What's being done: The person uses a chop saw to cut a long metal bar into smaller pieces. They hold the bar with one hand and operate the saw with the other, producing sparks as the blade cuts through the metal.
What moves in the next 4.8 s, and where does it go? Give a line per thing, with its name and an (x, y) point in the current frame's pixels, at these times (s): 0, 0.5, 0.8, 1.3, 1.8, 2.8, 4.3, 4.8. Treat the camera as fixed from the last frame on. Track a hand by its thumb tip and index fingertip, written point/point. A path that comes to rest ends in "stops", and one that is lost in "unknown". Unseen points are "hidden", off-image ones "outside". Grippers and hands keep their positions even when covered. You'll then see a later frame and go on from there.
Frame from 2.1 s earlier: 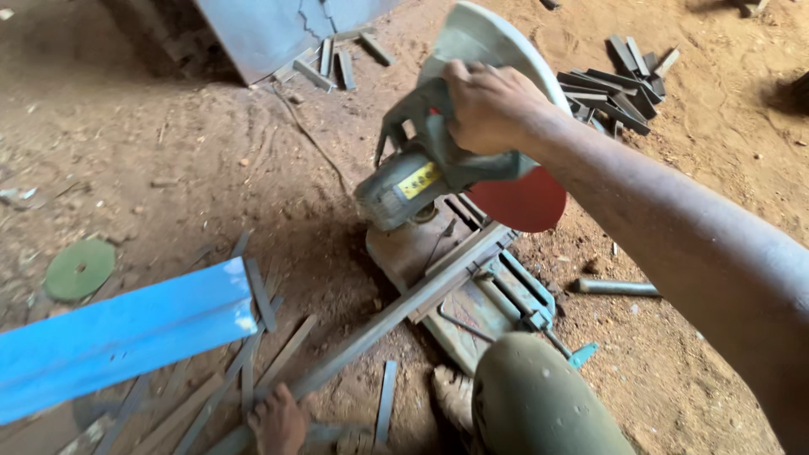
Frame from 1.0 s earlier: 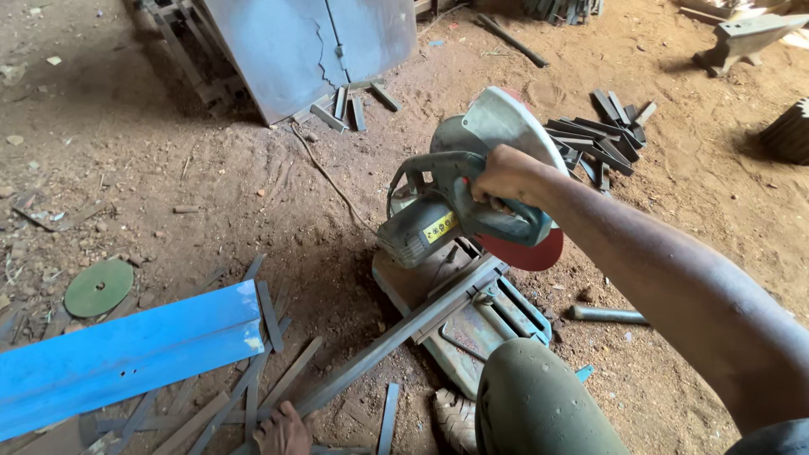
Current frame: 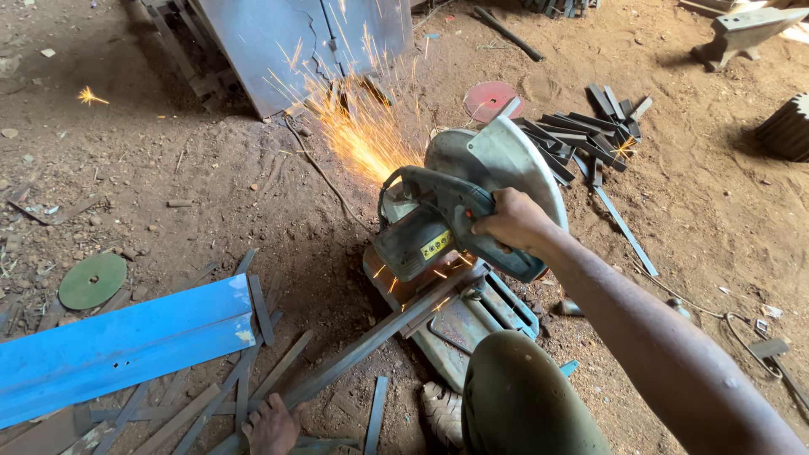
chop saw with red blade: (463, 217) (461, 219) (460, 215) (453, 193) (450, 178) (427, 162) (433, 175) (441, 187)
long metal bar: (350, 356) (347, 356) (348, 355) (350, 353) (374, 346) (351, 353) (347, 336) (340, 335)
left hand: (302, 400)/(278, 405) (300, 404)/(277, 407) (301, 402)/(276, 403) (299, 400)/(275, 401) (321, 406)/(307, 403) (298, 406)/(289, 399) (302, 388)/(283, 385) (298, 384)/(284, 382)
right hand: (475, 231)/(481, 225) (475, 233)/(483, 227) (475, 226)/(482, 221) (461, 191)/(468, 191) (441, 161)/(464, 155) (417, 125)/(439, 124) (422, 149)/(437, 137) (454, 191)/(459, 184)

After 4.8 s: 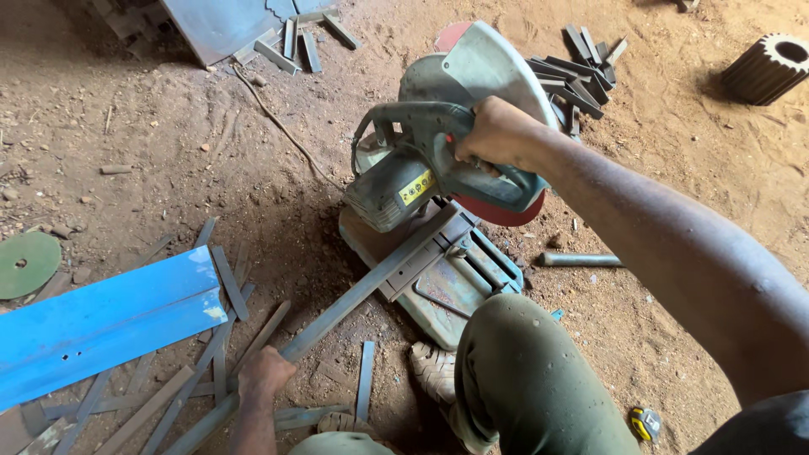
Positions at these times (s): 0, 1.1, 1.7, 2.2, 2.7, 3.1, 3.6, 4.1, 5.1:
chop saw with red blade: (445, 154) (441, 151) (434, 142) (438, 140) (443, 157) (446, 162) (446, 167) stops
right hand: (461, 158)/(464, 150) (457, 152)/(459, 141) (446, 135)/(452, 129) (441, 129)/(449, 131) (452, 150)/(462, 143) (460, 165)/(465, 152) (459, 170)/(460, 154) (461, 174)/(459, 154) (462, 177)/(460, 159)

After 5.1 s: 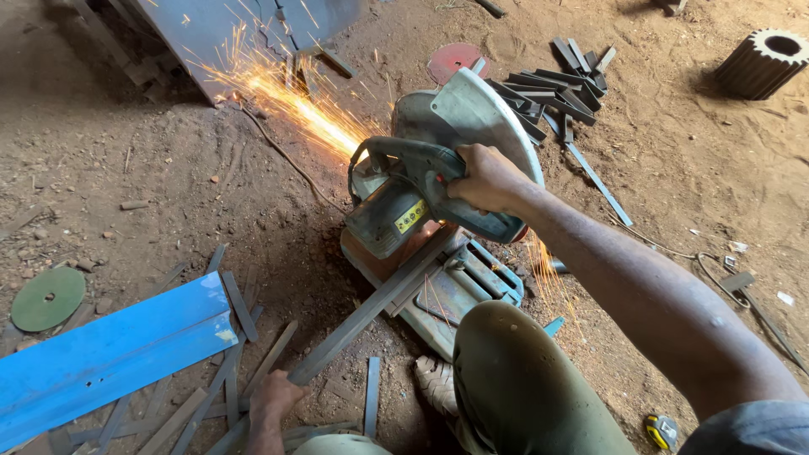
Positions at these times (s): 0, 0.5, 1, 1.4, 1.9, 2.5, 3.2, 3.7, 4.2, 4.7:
chop saw with red blade: (435, 187) (433, 191) (432, 182) (421, 152) (424, 166) (429, 176) (434, 183) (429, 165) (438, 179) (437, 187)
long metal bar: (348, 329) (334, 342) (344, 332) (346, 327) (344, 327) (339, 329) (342, 332) (346, 332) (348, 336) (341, 337)
right hand: (451, 191)/(449, 174) (450, 195)/(450, 177) (447, 185)/(447, 168) (412, 134)/(418, 133) (421, 160)/(426, 157) (441, 182)/(443, 163) (446, 190)/(443, 172) (434, 162)/(434, 146) (452, 179)/(455, 157) (449, 195)/(452, 169)

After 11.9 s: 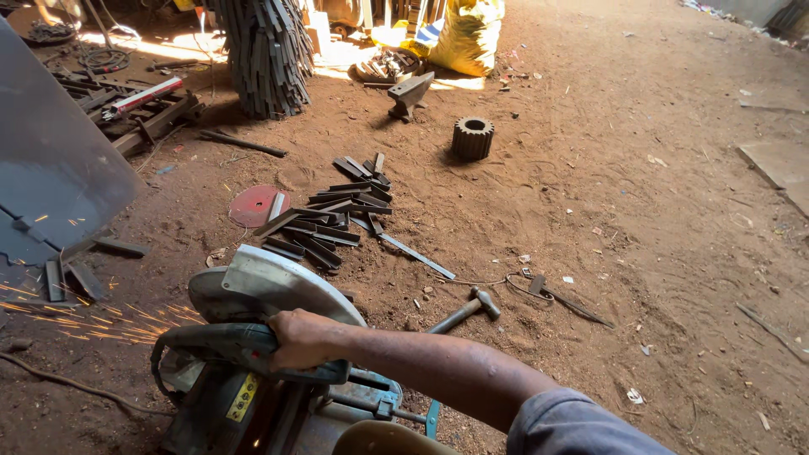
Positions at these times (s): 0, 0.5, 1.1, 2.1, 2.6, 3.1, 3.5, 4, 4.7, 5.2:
chop saw with red blade: (265, 360) (257, 364) (261, 331) (290, 349) (282, 366) (281, 360) (277, 364) (290, 359) (267, 359) (284, 377)
right hand: (262, 367)/(270, 351) (242, 366)/(253, 347) (235, 327)/(249, 317) (299, 355)/(305, 341) (300, 383)/(305, 361) (299, 378)/(300, 359) (295, 383)/(295, 366) (296, 374)/(306, 351) (285, 364)/(280, 343) (306, 389)/(301, 364)

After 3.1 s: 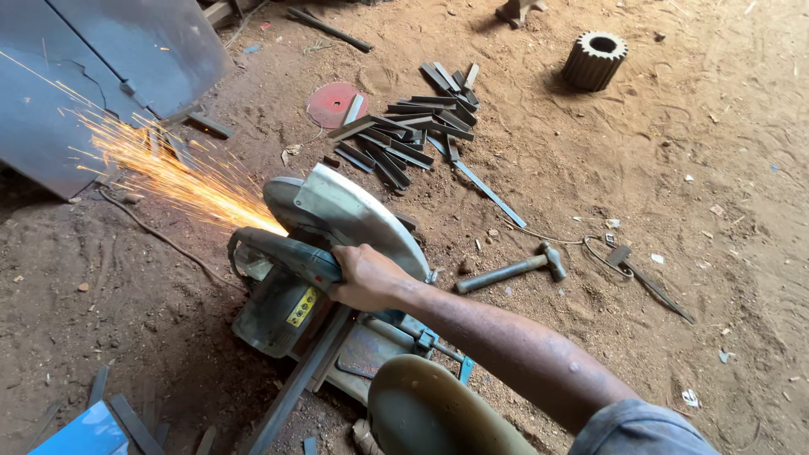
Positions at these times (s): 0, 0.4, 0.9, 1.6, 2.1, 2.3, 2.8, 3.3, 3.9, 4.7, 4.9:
chop saw with red blade: (319, 270) (314, 274) (327, 271) (306, 267) (320, 287) (315, 287) (317, 285) (321, 285) stops
long metal bar: (296, 384) (295, 387) (270, 434) outside outside outside outside outside outside outside outside
left hand: (267, 429)/(238, 434) (275, 422)/(246, 424) outside outside outside outside outside outside outside stops
right hand: (333, 291)/(336, 274) (329, 294)/(330, 279) (331, 286)/(342, 268) (322, 276)/(319, 255) (339, 301)/(336, 278) (333, 304)/(330, 278) (344, 301)/(338, 277) (348, 302)/(337, 273) (343, 300)/(333, 273) (350, 299)/(344, 277) (352, 300)/(344, 277)

